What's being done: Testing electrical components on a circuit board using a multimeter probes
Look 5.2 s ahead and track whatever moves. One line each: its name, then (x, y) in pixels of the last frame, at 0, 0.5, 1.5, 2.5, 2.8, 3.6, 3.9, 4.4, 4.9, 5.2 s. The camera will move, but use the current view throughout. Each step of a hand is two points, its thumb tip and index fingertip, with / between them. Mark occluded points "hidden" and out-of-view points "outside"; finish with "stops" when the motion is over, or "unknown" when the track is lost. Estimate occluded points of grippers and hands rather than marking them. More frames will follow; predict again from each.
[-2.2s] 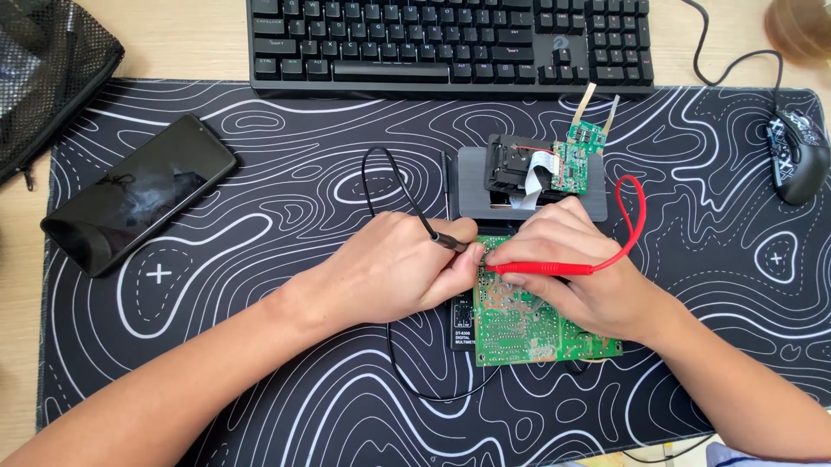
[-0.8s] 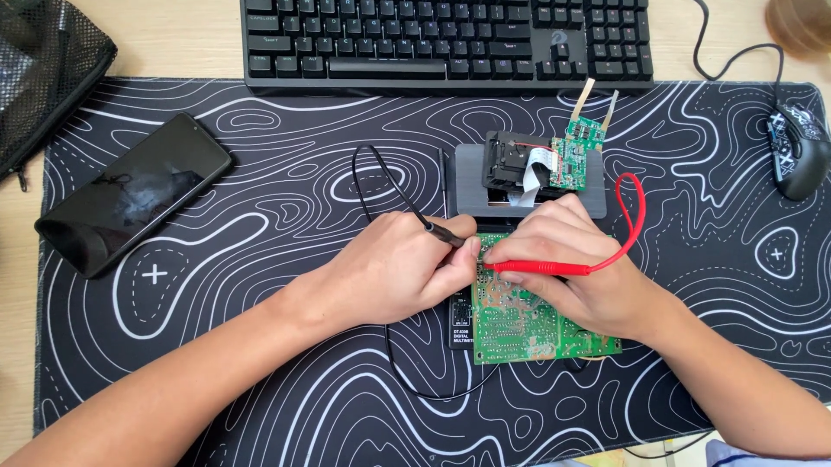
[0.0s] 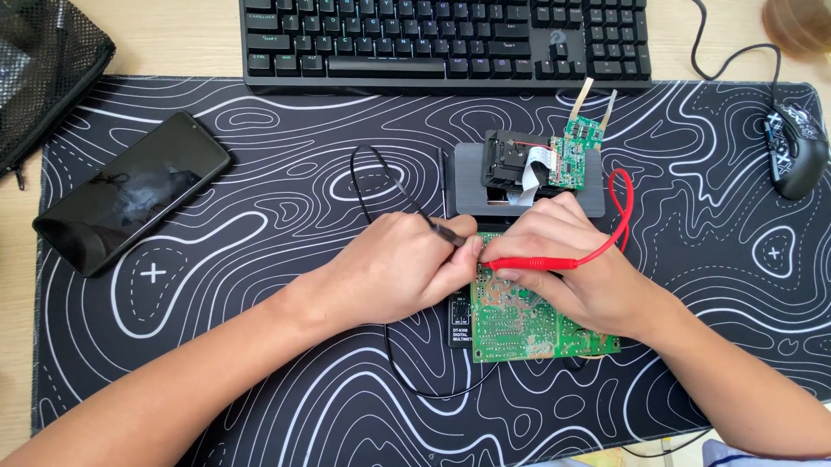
red multimeter probe: (532, 263) (532, 264) (520, 277) (527, 266) (526, 264) (526, 266) (530, 264) (550, 246) (533, 263) (530, 259)
black multimeter probe: (449, 235) (453, 246) (455, 223) (458, 239) (454, 204) (455, 211) (456, 209) (456, 185) (465, 183) (462, 189)
left hand: (476, 244)/(442, 267) (476, 249)/(446, 259) (477, 246)/(430, 268) (483, 246)/(436, 262) (480, 224)/(435, 252) (479, 229)/(431, 255) (482, 230)/(435, 255) (487, 220)/(431, 256) (491, 221)/(449, 261) (489, 228)/(437, 258)
right hand: (503, 274)/(487, 263) (504, 272)/(486, 264) (487, 286)/(480, 269) (494, 277)/(492, 271) (493, 276)/(487, 267) (494, 277)/(488, 266) (496, 277)/(489, 262) (503, 264)/(499, 252) (493, 275)/(488, 261) (494, 272)/(490, 263)

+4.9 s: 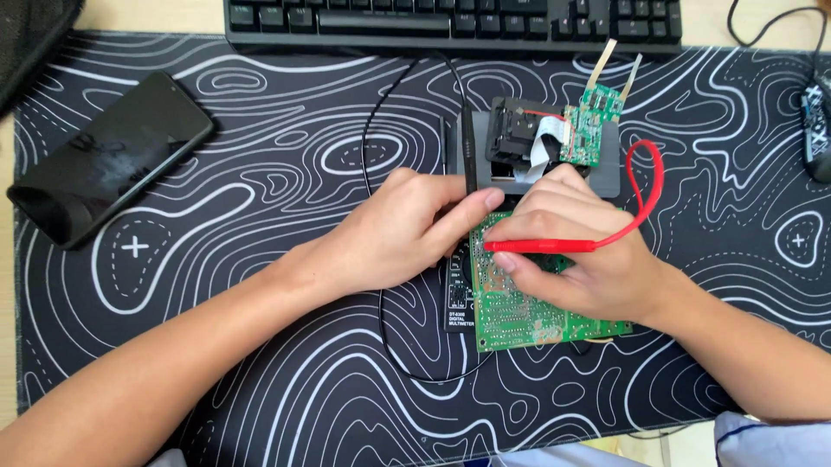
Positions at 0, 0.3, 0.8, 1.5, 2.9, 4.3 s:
left hand: (496, 198)/(449, 241) (494, 206)/(437, 238) (491, 199)/(433, 232) (494, 197)/(433, 236) (494, 199)/(434, 239) (494, 198)/(437, 242)
right hand: (497, 257)/(491, 242) (498, 255)/(494, 244) (496, 255)/(493, 246) (498, 256)/(496, 246) (496, 258)/(494, 247) (498, 268)/(495, 259)

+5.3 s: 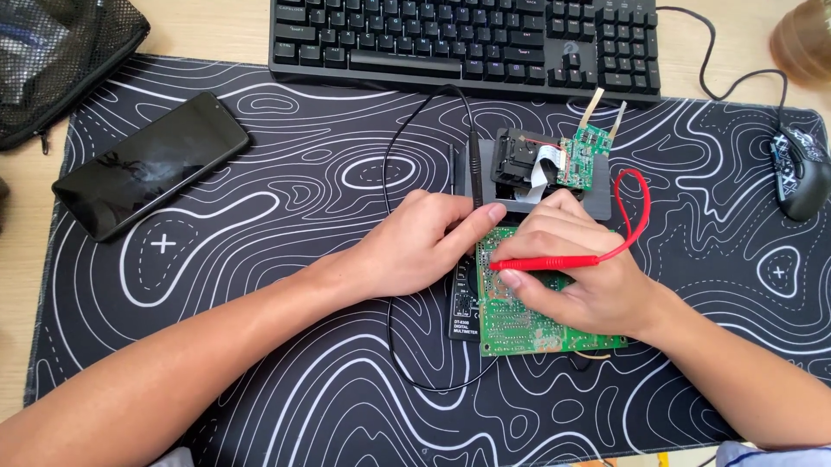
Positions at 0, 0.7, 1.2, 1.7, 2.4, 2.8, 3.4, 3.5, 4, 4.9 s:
red multimeter probe: (544, 262) (544, 267) (552, 252) (549, 255) (542, 260) (542, 237) (539, 225) (540, 223) (540, 222) (592, 241)
left hand: (500, 212)/(444, 250) (499, 211)/(443, 247) (498, 211)/(443, 248) (499, 211)/(444, 248) (500, 211)/(442, 248) (499, 210)/(444, 248) (498, 210)/(446, 249) (498, 210)/(448, 251) (498, 209)/(448, 251) (497, 204)/(461, 254)
right hand: (502, 274)/(497, 264) (500, 278)/(493, 264) (501, 265)/(496, 252) (502, 269)/(500, 261) (499, 270)/(494, 256) (500, 261)/(496, 251) (502, 252)/(500, 247) (504, 250)/(500, 245) (503, 246)/(497, 237) (541, 246)/(539, 234)

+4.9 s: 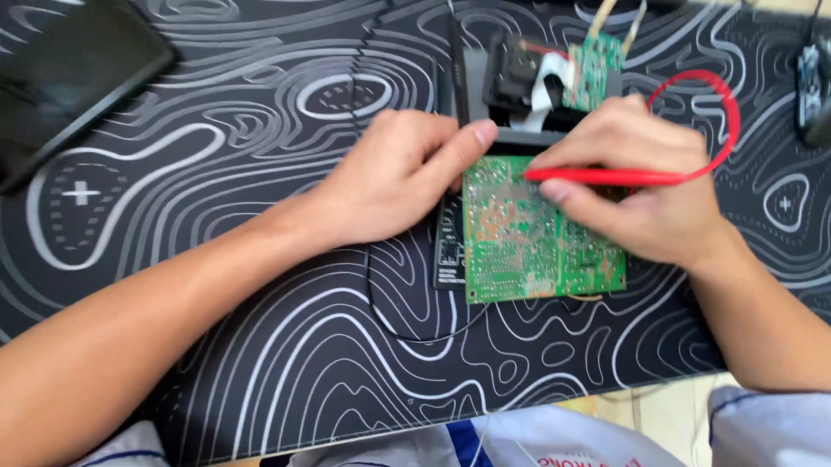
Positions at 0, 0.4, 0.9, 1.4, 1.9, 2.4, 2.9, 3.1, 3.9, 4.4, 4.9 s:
red multimeter probe: (602, 176) (643, 199) (630, 209) (618, 178) (613, 160) (605, 167) (604, 148) (600, 142) (603, 185) (570, 235) (596, 184)
right hand: (542, 185)/(540, 170) (594, 195)/(582, 172) (576, 198)/(577, 187) (548, 204)/(570, 174) (564, 177)/(563, 168) (551, 178)/(561, 172) (549, 170)/(557, 167) (553, 165)/(557, 163) (543, 190)/(550, 181) (532, 208)/(538, 202) (546, 190)/(544, 181)

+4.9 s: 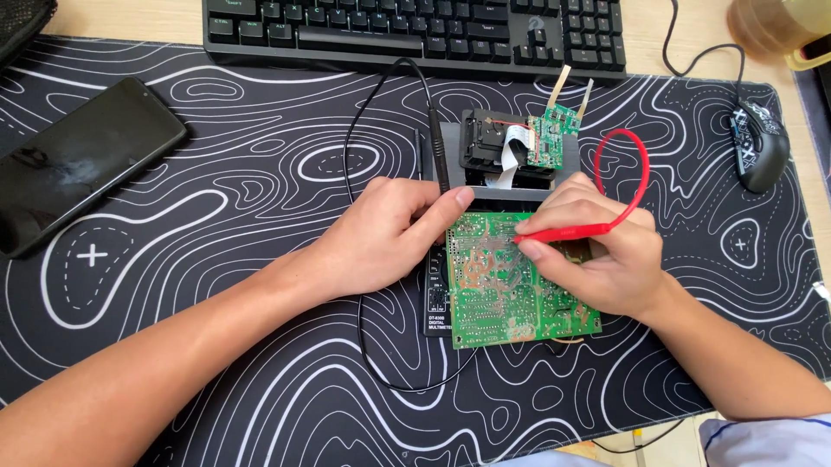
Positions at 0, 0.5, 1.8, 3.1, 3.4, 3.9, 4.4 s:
red multimeter probe: (562, 233) (564, 247) (559, 254) (567, 251) stops
right hand: (520, 240)/(517, 231) (517, 251)/(516, 245) (532, 246)/(516, 243) (542, 237)/(524, 239) stops

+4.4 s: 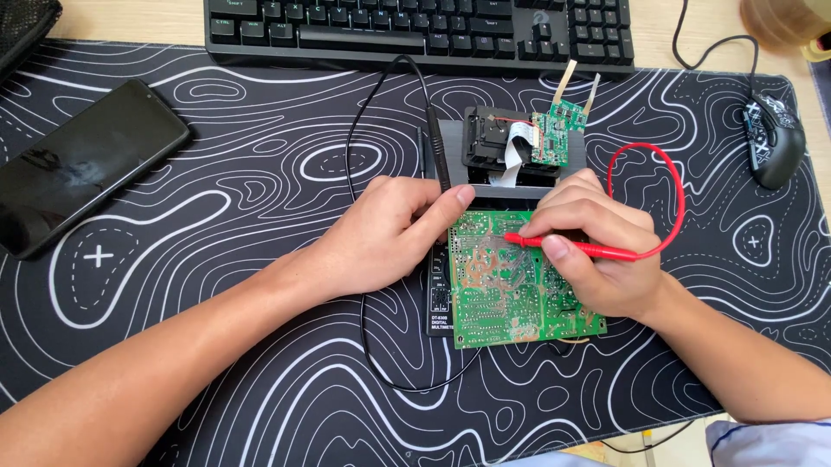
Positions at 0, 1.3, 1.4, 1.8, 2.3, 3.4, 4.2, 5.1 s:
red multimeter probe: (571, 246) (573, 249) (573, 247) (572, 247) (571, 244) (571, 242) (567, 250) (576, 263)
right hand: (545, 235)/(524, 237) (547, 236)/(527, 240) (548, 235)/(528, 239) (548, 233)/(528, 237) (546, 228)/(527, 233) (546, 226)/(528, 231) (540, 236)/(522, 240) (550, 250)/(526, 257)

